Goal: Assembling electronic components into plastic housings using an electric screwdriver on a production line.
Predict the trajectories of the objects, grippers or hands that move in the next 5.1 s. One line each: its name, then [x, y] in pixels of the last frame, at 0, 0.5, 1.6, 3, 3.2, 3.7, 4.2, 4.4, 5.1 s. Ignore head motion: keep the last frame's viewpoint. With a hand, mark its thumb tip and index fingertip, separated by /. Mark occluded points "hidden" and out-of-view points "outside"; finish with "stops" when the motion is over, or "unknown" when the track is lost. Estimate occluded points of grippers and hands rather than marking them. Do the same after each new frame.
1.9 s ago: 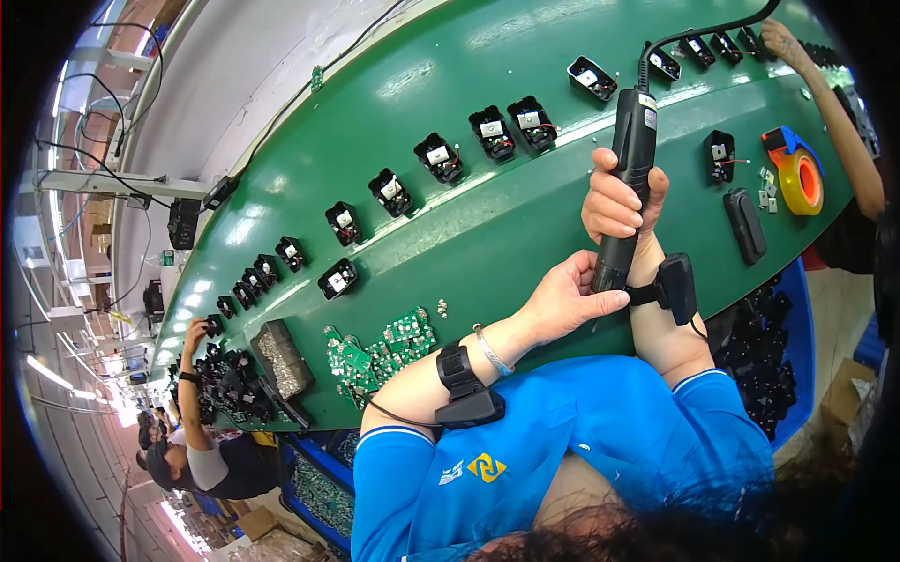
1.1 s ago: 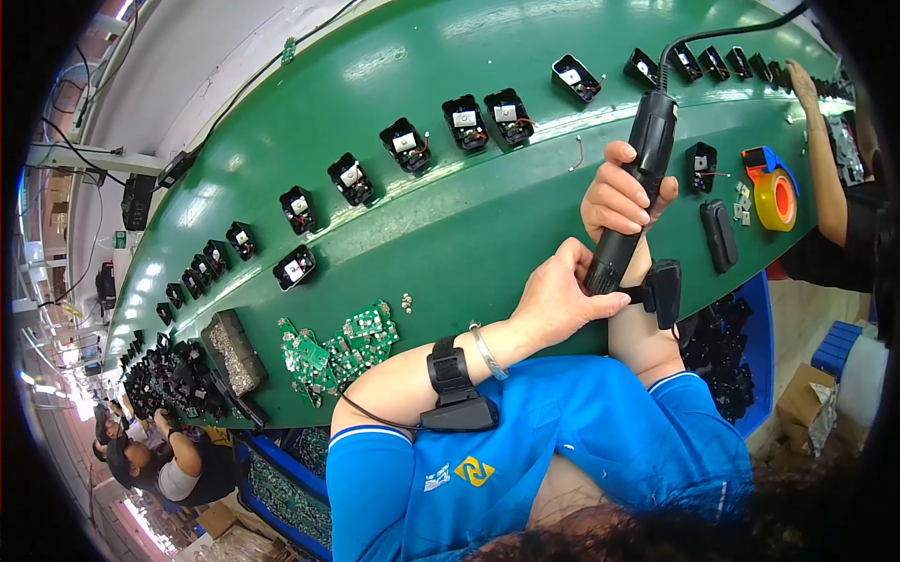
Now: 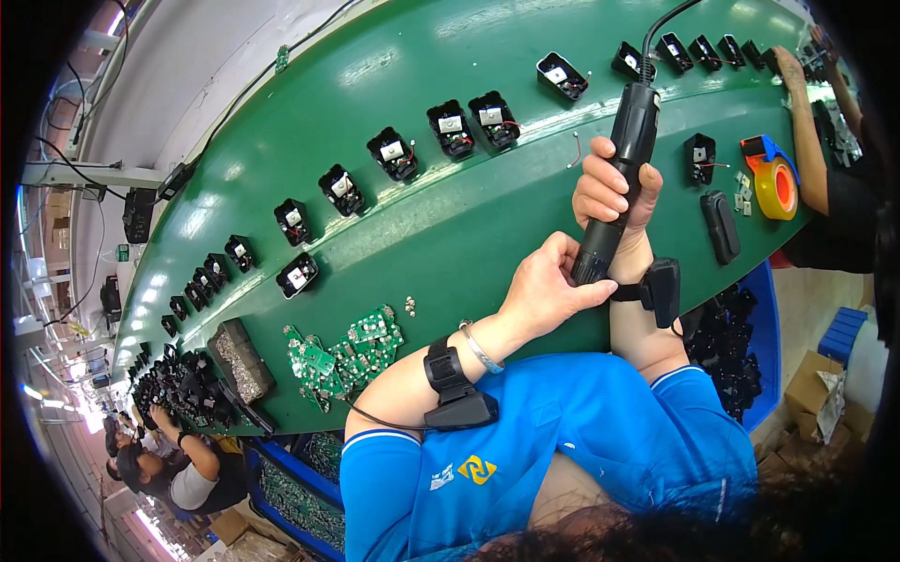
black electric screwdriver: [619, 183] [605, 173] [594, 177] [629, 177] [633, 177] [668, 186] [676, 200] [680, 188] [670, 180]
left hand: [608, 287]/[579, 264] [589, 274]/[578, 251] [580, 266]/[580, 251] [603, 271]/[593, 257] [603, 279]/[594, 263] [418, 296]/[415, 280] [447, 282]/[444, 278] [444, 285]/[447, 277] [477, 275]/[475, 258]
right hand: [651, 169]/[611, 152] [619, 150]/[589, 141] [593, 148]/[578, 149] [670, 181]/[618, 150] [663, 186]/[618, 151] [693, 188]/[667, 130] [699, 205]/[674, 146] [699, 196]/[674, 141] [690, 177]/[665, 131]

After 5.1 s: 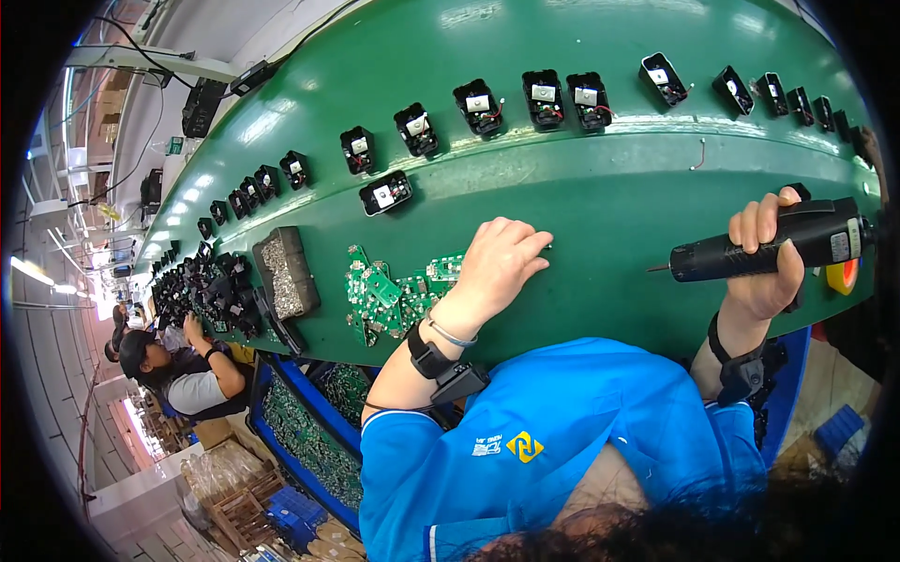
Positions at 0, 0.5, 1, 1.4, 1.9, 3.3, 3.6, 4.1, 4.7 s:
black electric screwdriver: [769, 243] [796, 248] [824, 235] [828, 228] [828, 219] [752, 68] [747, 67] [747, 68] [783, 199]
small silver screw: [548, 246] [608, 244] [665, 204] [671, 207] [680, 197] hidden hidden hidden hidden
left hand: [541, 259]/[545, 242] [595, 245]/[599, 234] [655, 204]/[667, 203] [659, 201]/[670, 203] [676, 187]/[688, 205] [673, 118]/[658, 66] [672, 118]/[658, 67] [662, 117]/[649, 71] [558, 259]/[563, 241]
right hand: [789, 250]/[780, 189] [832, 276]/[826, 194] [862, 284]/[865, 196] [864, 271]/[863, 185] [863, 261]/[863, 174] [754, 60]/[753, 27] [744, 60]/[746, 32] [742, 57]/[748, 26] [818, 210]/[805, 149]

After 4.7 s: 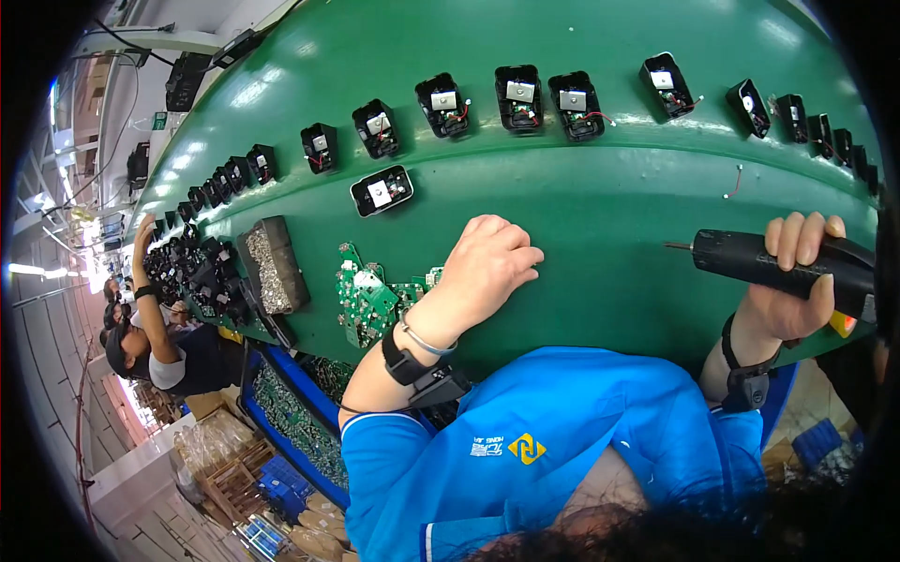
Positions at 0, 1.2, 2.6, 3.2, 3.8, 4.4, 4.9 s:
black electric screwdriver: [790, 266] [854, 330] [853, 161] [863, 173] [871, 193] [856, 168] [848, 160]
left hand: [530, 276]/[537, 259] [704, 253]/[705, 243] [746, 144]/[758, 63] [760, 134]/[764, 82] [757, 130]/[756, 120] [744, 145]/[746, 75] [744, 142]/[747, 93]

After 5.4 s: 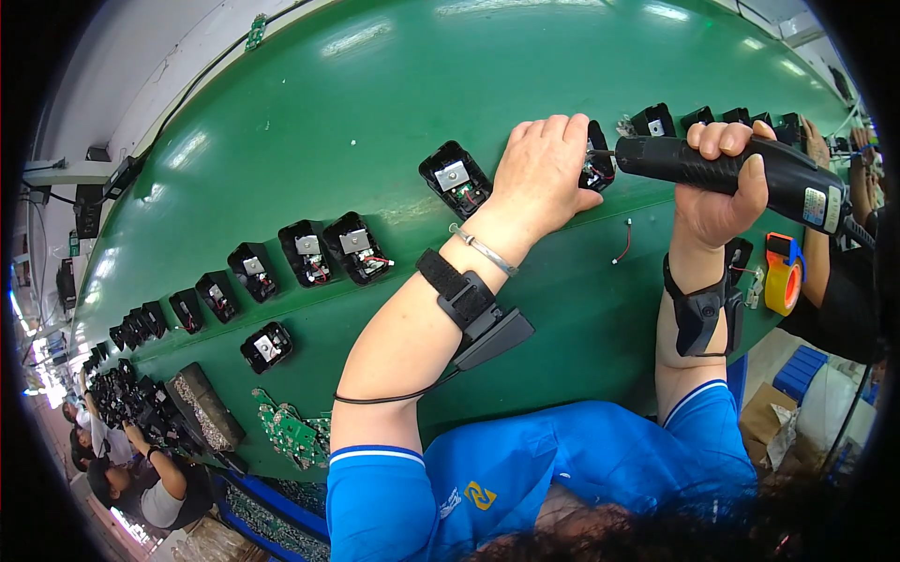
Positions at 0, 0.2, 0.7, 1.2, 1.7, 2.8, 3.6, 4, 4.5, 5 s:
black electric screwdriver: [731, 169] [725, 171] [720, 176] [710, 173] [731, 321] [672, 298] [672, 296] [684, 299] [696, 305] [723, 303]
left hand: [591, 196]/[583, 123] [585, 196]/[581, 124] [584, 195]/[580, 125] [577, 195]/[576, 125] [488, 358]/[487, 321] [621, 412]/[611, 363] [608, 401]/[603, 358] [427, 394]/[425, 380] [452, 377]/[446, 376] [468, 382]/[465, 380]
right hand: [759, 169]/[756, 122] [752, 175]/[753, 126] [735, 180]/[741, 131] [707, 174]/[720, 116] [774, 334]/[771, 268] [704, 266]/[673, 236] [690, 279]/[660, 245] [707, 268]/[679, 235] [734, 277]/[706, 240] [763, 282]/[735, 250]

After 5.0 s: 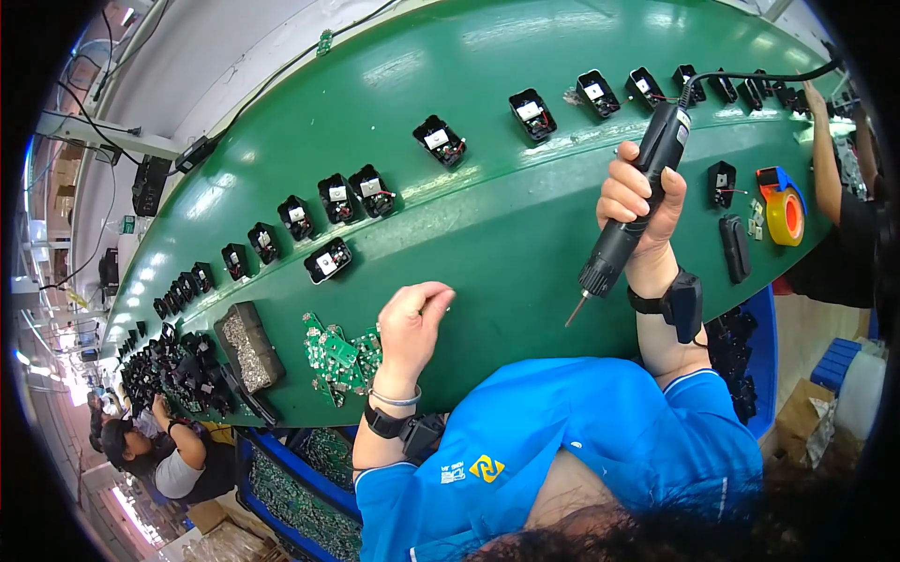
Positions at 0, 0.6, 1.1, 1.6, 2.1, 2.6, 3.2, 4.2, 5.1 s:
black electric screwdriver: [638, 198] [677, 203] [718, 203] [745, 218] [752, 187] [752, 182] [745, 165] [683, 76] [674, 82]
small silver screw: hidden hidden [585, 261] [602, 244] [612, 199] [612, 204] [619, 186] [587, 83] hidden
left hand: [449, 297]/[447, 294] [578, 293]/[590, 285] [571, 263]/[585, 263] [590, 240]/[603, 249] [595, 196]/[611, 205] [603, 197]/[614, 202] [610, 182]/[622, 184] [591, 132]/[585, 78] unknown
right hand: [671, 172]/[634, 152] [723, 192]/[690, 163] [758, 207]/[733, 154] [775, 241]/[761, 174] [792, 205]/[780, 147] [788, 204]/[777, 139] [782, 187]/[768, 127] [698, 71]/[693, 41] [681, 77]/[677, 48]

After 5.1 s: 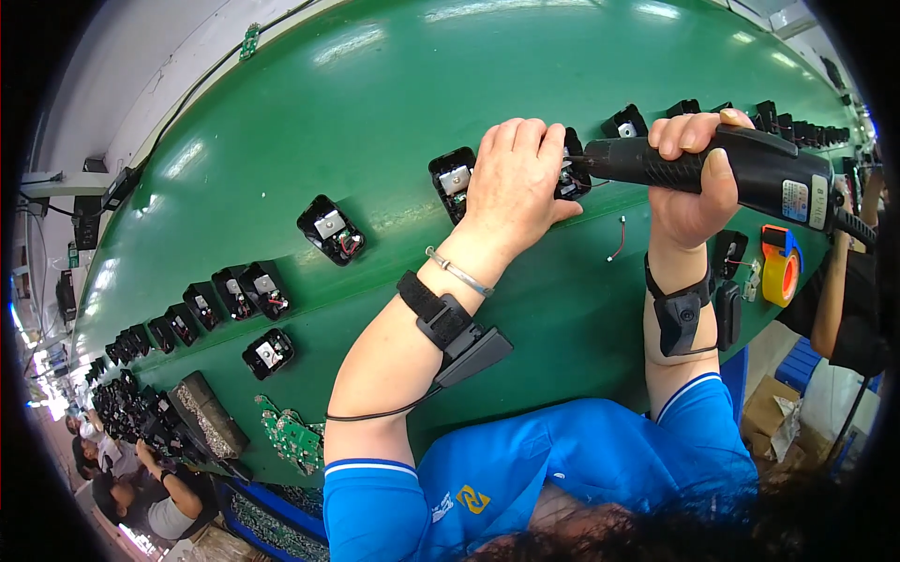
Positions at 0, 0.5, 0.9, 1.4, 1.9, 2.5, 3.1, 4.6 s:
black electric screwdriver: [707, 166] [707, 170] [707, 171] [690, 171] [690, 170] [698, 307] [757, 361] [758, 149]
right hand: [720, 161]/[725, 110] [715, 169]/[722, 115] [719, 175]/[724, 115] [690, 170]/[700, 119] [684, 167]/[697, 104] [729, 317]/[709, 239] [809, 396]/[821, 311] [768, 142]/[772, 105]

